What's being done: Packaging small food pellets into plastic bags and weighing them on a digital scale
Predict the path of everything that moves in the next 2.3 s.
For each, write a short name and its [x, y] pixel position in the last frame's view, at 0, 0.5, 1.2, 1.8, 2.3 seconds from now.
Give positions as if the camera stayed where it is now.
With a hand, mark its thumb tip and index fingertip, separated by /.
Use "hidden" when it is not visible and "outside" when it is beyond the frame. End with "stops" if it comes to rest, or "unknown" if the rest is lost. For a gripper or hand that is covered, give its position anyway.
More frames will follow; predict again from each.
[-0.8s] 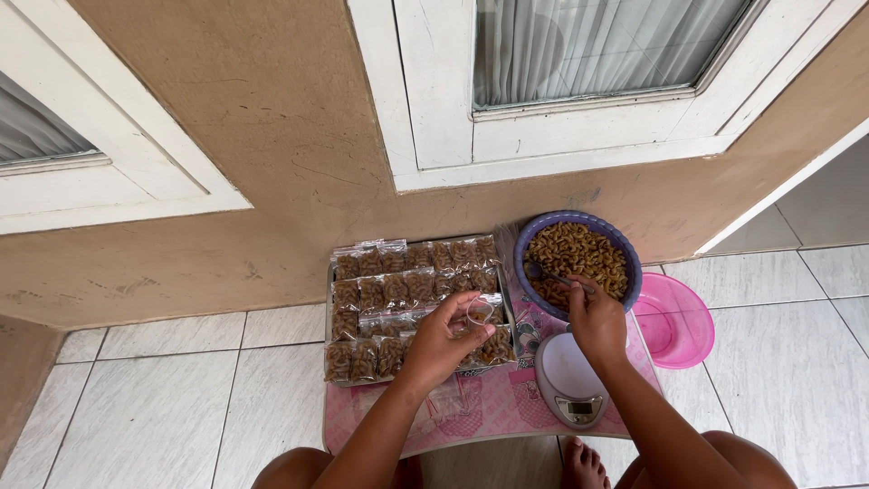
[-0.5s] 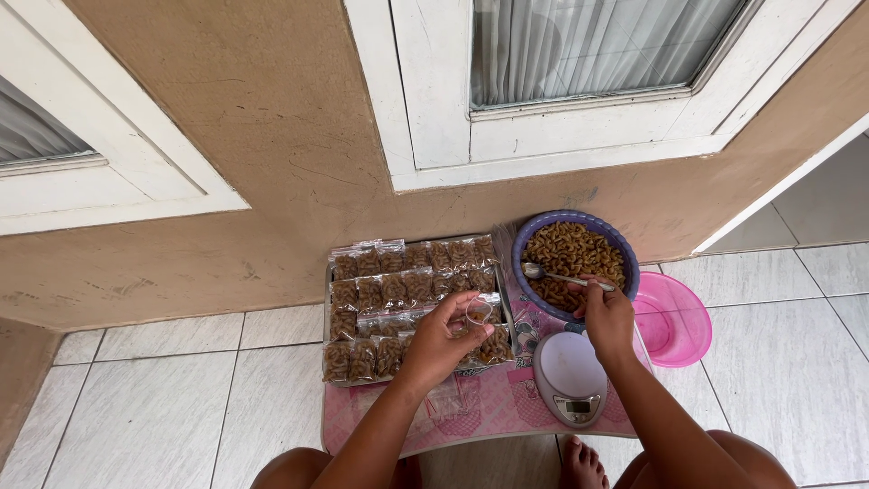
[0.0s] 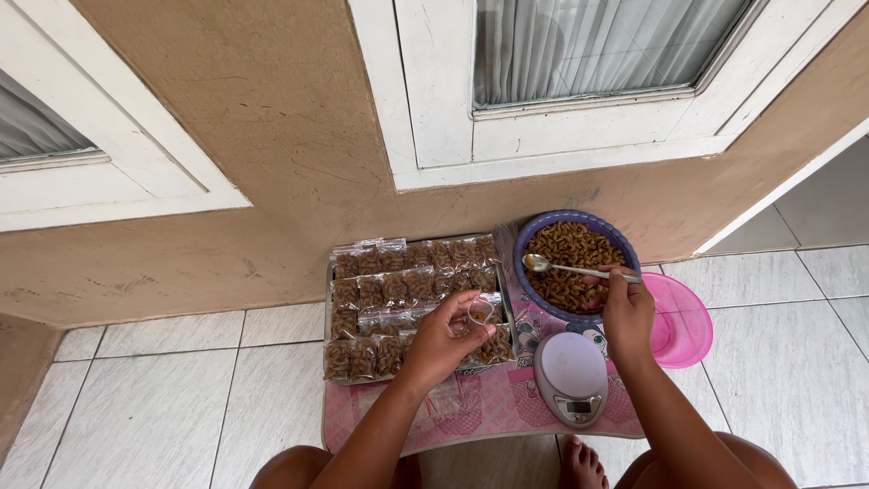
metal spoon: [580, 270] [539, 304] [577, 266] [622, 252] [607, 269]
right hand: [617, 274]/[597, 268] [580, 312]/[560, 307] [608, 272]/[591, 268] [647, 278]/[639, 263] [618, 315]/[610, 285]

